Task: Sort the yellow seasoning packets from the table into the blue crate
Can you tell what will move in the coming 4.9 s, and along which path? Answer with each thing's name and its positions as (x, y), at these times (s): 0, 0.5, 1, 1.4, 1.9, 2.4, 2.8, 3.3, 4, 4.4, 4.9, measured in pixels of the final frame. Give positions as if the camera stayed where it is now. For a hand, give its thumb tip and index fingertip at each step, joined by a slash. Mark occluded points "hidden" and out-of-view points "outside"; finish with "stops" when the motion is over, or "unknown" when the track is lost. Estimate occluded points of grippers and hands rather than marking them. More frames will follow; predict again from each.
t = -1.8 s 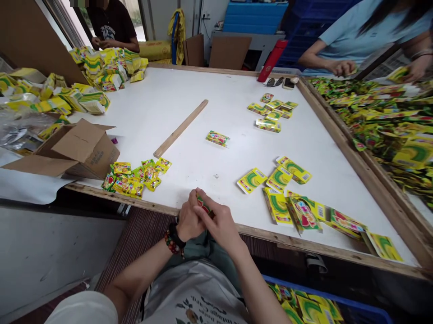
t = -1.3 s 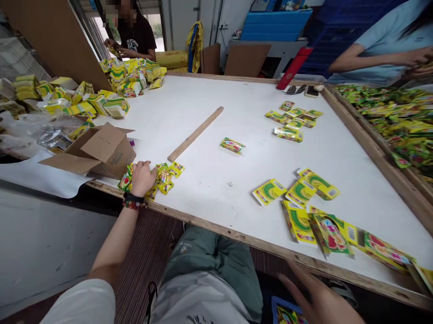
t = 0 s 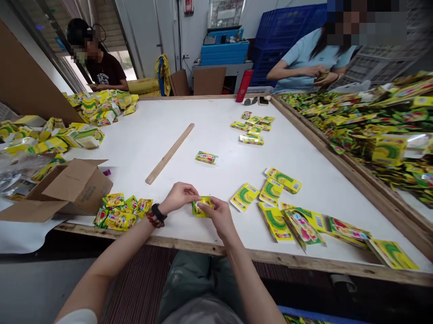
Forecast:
small yellow seasoning box: (206, 158) (209, 163) (204, 212) (209, 232) (202, 237) (204, 238) (203, 239) (206, 238) (189, 240) (190, 249) (190, 247)
strip of yellow-green sachets: (202, 207) (249, 210) (219, 206) (221, 222) (205, 224) (207, 223) (208, 225) (214, 227) (222, 232) (219, 254) (216, 241)
left hand: (200, 188)/(197, 192) (210, 170)/(209, 162) (205, 219)/(204, 200) (213, 237)/(206, 218) (212, 239)/(200, 222) (212, 241)/(201, 221) (212, 242)/(200, 222) (216, 246)/(204, 222) (191, 247)/(203, 229) (190, 265)/(208, 243) (193, 263)/(208, 238)
right hand: (197, 203)/(199, 201) (247, 205)/(248, 204) (223, 202)/(219, 201) (218, 216)/(212, 211) (213, 223)/(208, 218) (210, 221)/(205, 224) (215, 225)/(206, 226) (222, 221)/(218, 224) (236, 220)/(231, 225) (203, 252)/(192, 210) (216, 225)/(215, 215)

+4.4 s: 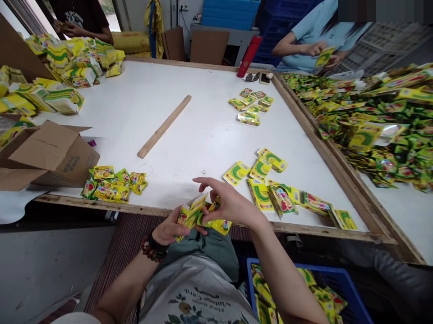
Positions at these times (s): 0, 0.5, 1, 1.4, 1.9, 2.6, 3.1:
small yellow seasoning box: (189, 216) (188, 215) (190, 208) (192, 209) (185, 203) (193, 209) (160, 189)
strip of yellow-green sachets: (215, 220) (212, 209) (241, 191) (215, 205) (222, 230) (209, 233) (177, 205)
left hand: (190, 229)/(205, 211) (191, 227)/(204, 207) (201, 217)/(196, 197) (199, 214)/(188, 198) (198, 212)/(177, 189) (198, 212)/(192, 197) (161, 192)/(157, 176)
right hand: (199, 219)/(190, 182) (213, 195)/(211, 187) (240, 185)/(238, 185) (225, 200)/(217, 201) (218, 209)/(214, 218) (194, 210)/(191, 197) (160, 183)/(158, 187)

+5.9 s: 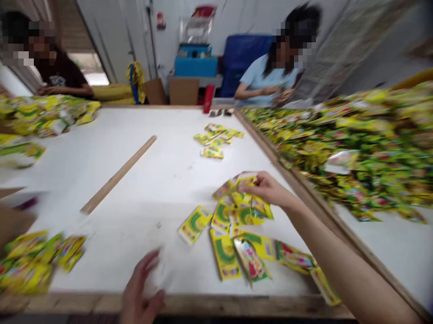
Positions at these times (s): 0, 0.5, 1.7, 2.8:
small yellow seasoning box: (156, 274) (139, 299) outside outside
strip of yellow-green sachets: (235, 186) outside outside hidden
left hand: (163, 288)/(156, 255) (144, 316)/(139, 278) outside/(131, 300) outside/(132, 317)
right hand: (231, 190)/(231, 187) (172, 283)/(182, 304) outside outside/(152, 269)

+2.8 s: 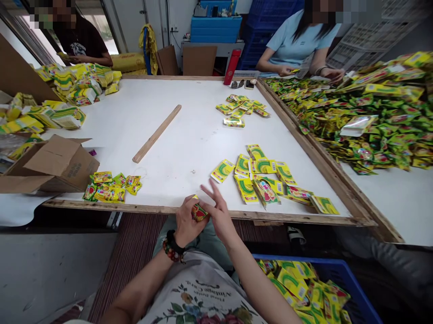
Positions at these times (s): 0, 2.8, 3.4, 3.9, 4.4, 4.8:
flat wooden stick: (157, 133) (228, 109) (199, 129) (151, 151) stops
small yellow seasoning box: hidden hidden (326, 170) (289, 169) (231, 180) (211, 206)
bunch of yellow seasoning boxes: (240, 109) (256, 123) (224, 144) stops
left hand: (206, 213)/(199, 200) (223, 111)/(226, 109) (185, 138)/(184, 136) (145, 163)/(144, 159) (196, 179)/(195, 154) (216, 217)/(205, 189)

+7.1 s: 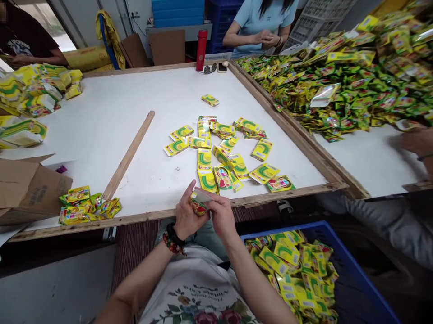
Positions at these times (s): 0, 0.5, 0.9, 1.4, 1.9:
small yellow seasoning box: (208, 182) (208, 182) (208, 182) (208, 182) (189, 182)
left hand: (205, 208)/(194, 191) (205, 207)/(193, 191) (207, 211)/(199, 193) (196, 186)/(193, 166) (191, 183)/(184, 174)
right hand: (200, 199)/(191, 190) (191, 198)/(184, 188) (194, 209)/(197, 182) (246, 227)/(240, 216) (201, 195)/(195, 176)

